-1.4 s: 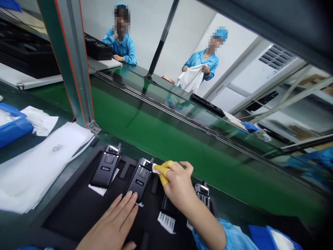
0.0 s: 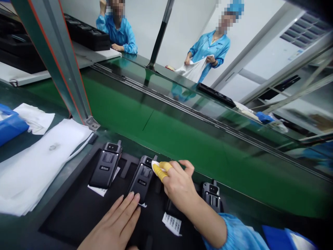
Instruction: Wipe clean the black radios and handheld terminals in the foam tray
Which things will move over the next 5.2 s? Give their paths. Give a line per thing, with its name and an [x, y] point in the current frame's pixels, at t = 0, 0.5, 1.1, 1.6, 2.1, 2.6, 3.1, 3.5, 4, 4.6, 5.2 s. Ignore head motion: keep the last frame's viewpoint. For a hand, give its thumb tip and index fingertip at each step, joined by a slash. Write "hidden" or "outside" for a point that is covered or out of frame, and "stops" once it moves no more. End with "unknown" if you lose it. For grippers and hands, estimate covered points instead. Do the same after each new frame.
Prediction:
small white cleaning wipe: [155, 165] [155, 159] [141, 182] [145, 183] [159, 182] [146, 170] [113, 149] [109, 147] [119, 148] [119, 148] [113, 146]
left hand: [130, 237]/[143, 211] [130, 237]/[143, 212] [132, 240]/[142, 212] [132, 240]/[142, 213] [132, 240]/[142, 214] [104, 222]/[117, 200] [98, 215]/[111, 197] [94, 218]/[110, 197] [97, 221]/[110, 197] stops
right hand: [165, 171]/[160, 174] [164, 168]/[158, 172] [149, 195]/[144, 196] [152, 198]/[148, 202] [169, 197]/[163, 205] [159, 183]/[151, 187] [120, 158]/[114, 156] [115, 154]/[111, 154] [128, 152]/[124, 156] [128, 154]/[125, 160] [119, 154]/[118, 163]

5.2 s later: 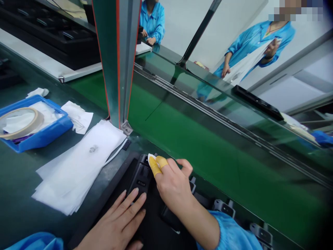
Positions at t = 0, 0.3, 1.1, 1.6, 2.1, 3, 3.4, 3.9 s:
small white cleaning wipe: [151, 157] [163, 161] [147, 156] [153, 178] [142, 184] [146, 168] [169, 173] [138, 182]
left hand: [134, 236]/[148, 213] [135, 236]/[149, 215] [136, 236]/[149, 215] [137, 238]/[148, 227] [142, 243]/[149, 225] [136, 238]/[148, 219] [136, 236]/[148, 220] [138, 242]/[149, 217]
right hand: [160, 169]/[155, 177] [173, 173]/[164, 174] [155, 167]/[151, 170] [165, 189]/[158, 189] [149, 199]/[146, 204] [159, 182]/[152, 182] [184, 186]/[178, 191] [148, 199]/[141, 201]

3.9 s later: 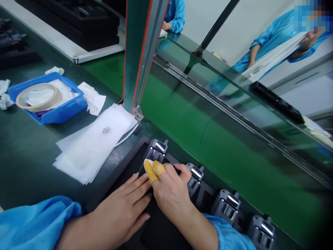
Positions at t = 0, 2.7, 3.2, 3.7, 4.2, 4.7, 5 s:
small white cleaning wipe: [148, 163] outside outside outside outside outside outside
right hand: [156, 178]/[149, 181] outside outside outside unknown

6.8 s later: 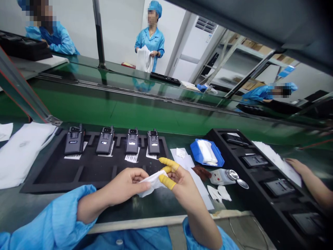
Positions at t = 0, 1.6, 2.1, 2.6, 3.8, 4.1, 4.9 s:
small white cleaning wipe: [152, 183] [235, 169] [187, 141] [153, 134] [164, 137] [156, 144] [132, 133]
left hand: [153, 185]/[150, 187] [154, 172]/[153, 166] [156, 171]/[162, 159] [156, 178]/[159, 160] [155, 177]/[159, 160] [154, 178]/[158, 159] [132, 177]/[135, 163]
right hand: [159, 177]/[159, 161] [245, 176]/[236, 171] [196, 150]/[190, 152] [159, 137]/[154, 139] [169, 140]/[165, 143] [161, 147]/[157, 147] [137, 135]/[133, 135]

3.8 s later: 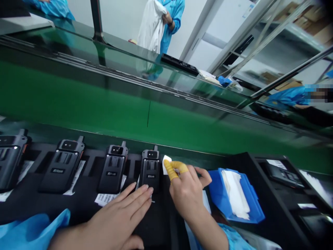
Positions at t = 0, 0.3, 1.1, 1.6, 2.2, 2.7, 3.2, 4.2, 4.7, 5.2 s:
small white cleaning wipe: [166, 163] [151, 176] [110, 155] [126, 154] [134, 154] [109, 177] [110, 176] [84, 158] [67, 180] [42, 158]
left hand: [141, 246]/[153, 205] [138, 244]/[152, 202] [97, 243]/[111, 208] [96, 243]/[112, 207] [95, 241]/[111, 207] [98, 242]/[110, 207] outside/[65, 214] [38, 240]/[50, 208] [43, 239]/[56, 206] outside/[6, 213]
right hand: [175, 174]/[166, 175] [158, 189]/[151, 183] [118, 162]/[112, 160] [135, 162]/[130, 168] [143, 163]/[137, 168] [116, 188]/[110, 184] [121, 191]/[114, 195] [89, 168]/[84, 171] [71, 190]/[70, 192] [48, 167]/[47, 173]

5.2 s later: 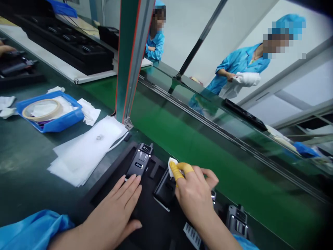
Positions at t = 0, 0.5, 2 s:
small white cleaning wipe: [172, 165] [146, 147] [151, 147]
left hand: [139, 219]/[145, 192] [135, 218]/[141, 192] [135, 211]/[142, 188]
right hand: [181, 176]/[173, 178] [151, 155]/[148, 157] [158, 154]/[155, 158]

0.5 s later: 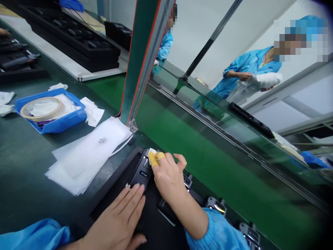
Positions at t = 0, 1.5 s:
right hand: [158, 163]/[154, 165] [166, 162]/[162, 166]

